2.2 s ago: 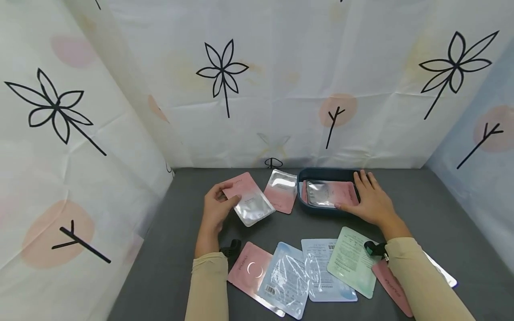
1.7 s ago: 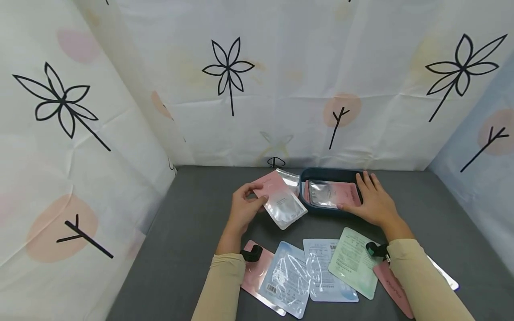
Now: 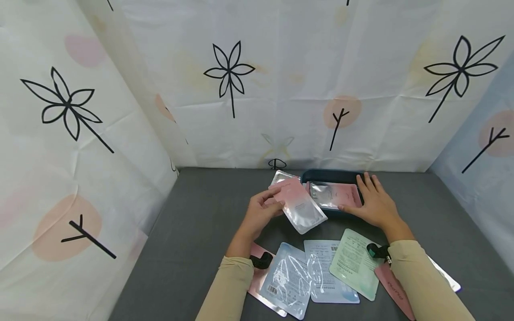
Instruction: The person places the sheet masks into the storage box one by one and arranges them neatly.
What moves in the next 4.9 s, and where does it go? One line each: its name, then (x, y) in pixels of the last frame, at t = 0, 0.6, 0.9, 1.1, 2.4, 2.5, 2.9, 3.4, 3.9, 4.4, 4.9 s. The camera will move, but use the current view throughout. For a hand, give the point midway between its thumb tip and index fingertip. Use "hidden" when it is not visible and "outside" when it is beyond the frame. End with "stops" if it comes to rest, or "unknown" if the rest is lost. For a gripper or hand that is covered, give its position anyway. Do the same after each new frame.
pink and silver sheet mask packet: (299, 204) (310, 193) (311, 193) (312, 192) (333, 196) stops
pink and silver sheet mask packet: (280, 182) (280, 182) (280, 182) (280, 182) (280, 182) (280, 182) (280, 182) (280, 182) (286, 198) (291, 196) (295, 199)
left hand: (282, 197) (294, 201) (291, 198) (290, 197) (275, 196) (272, 195) (272, 195) (269, 186) (274, 186) (279, 184) (282, 188)

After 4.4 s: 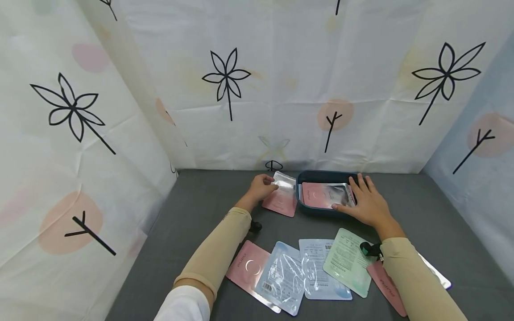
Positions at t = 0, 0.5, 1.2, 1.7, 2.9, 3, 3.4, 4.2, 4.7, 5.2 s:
pink and silver sheet mask packet: (281, 193) (286, 196) (281, 196) (278, 193) (289, 195) (289, 195) (296, 195) (315, 193) hidden hidden
left hand: (275, 184) (278, 188) (273, 188) (269, 186) (280, 197) (280, 196) (277, 192) (296, 203) (300, 206) (305, 212)

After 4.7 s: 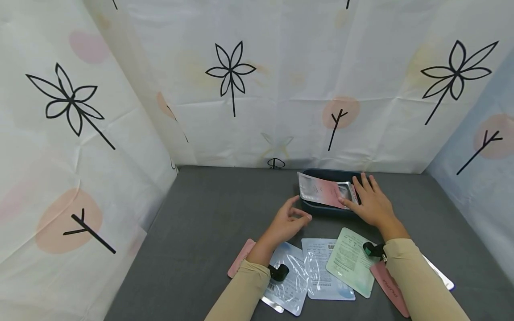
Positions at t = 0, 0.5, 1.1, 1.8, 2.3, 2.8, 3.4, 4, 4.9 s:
pink and silver sheet mask packet: (243, 257) (243, 257) (243, 257) (243, 257) (243, 257) (243, 257) (258, 273) (258, 276) (256, 240)
left hand: (305, 205) (310, 211) (304, 209) (265, 208) (245, 235) (248, 242) (252, 249) (255, 257) (242, 225)

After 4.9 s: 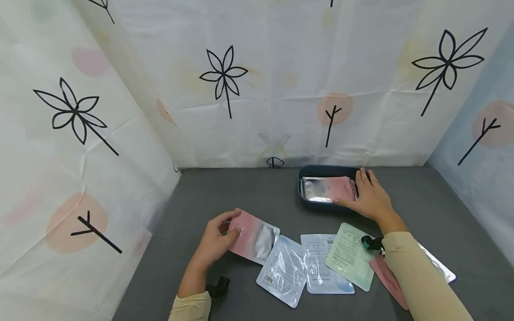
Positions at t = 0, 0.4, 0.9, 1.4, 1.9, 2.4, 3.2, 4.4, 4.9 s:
pink and silver sheet mask packet: (253, 237) (252, 226) (257, 218) (266, 211) (275, 201) (274, 196) (286, 189) (297, 190) (321, 186)
left hand: (239, 223) (238, 214) (245, 206) (253, 199) (263, 191) (271, 185) (282, 178) (282, 187) (285, 190)

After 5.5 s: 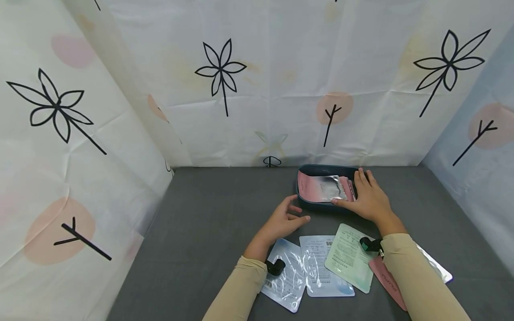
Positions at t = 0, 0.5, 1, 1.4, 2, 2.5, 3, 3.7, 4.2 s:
left hand: (303, 206) (306, 218) (298, 232) (283, 232) (270, 234) (277, 241) (284, 247) stops

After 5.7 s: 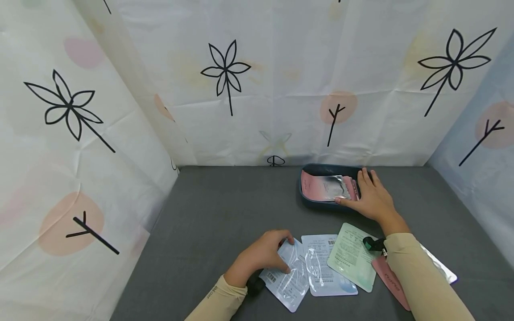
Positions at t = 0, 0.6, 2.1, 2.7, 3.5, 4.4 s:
light blue sheet mask packet: (285, 274) (284, 264) (278, 225) (286, 214) (296, 197) (297, 195)
left hand: (291, 261) (289, 251) (269, 213) (275, 205) (284, 191) (283, 194)

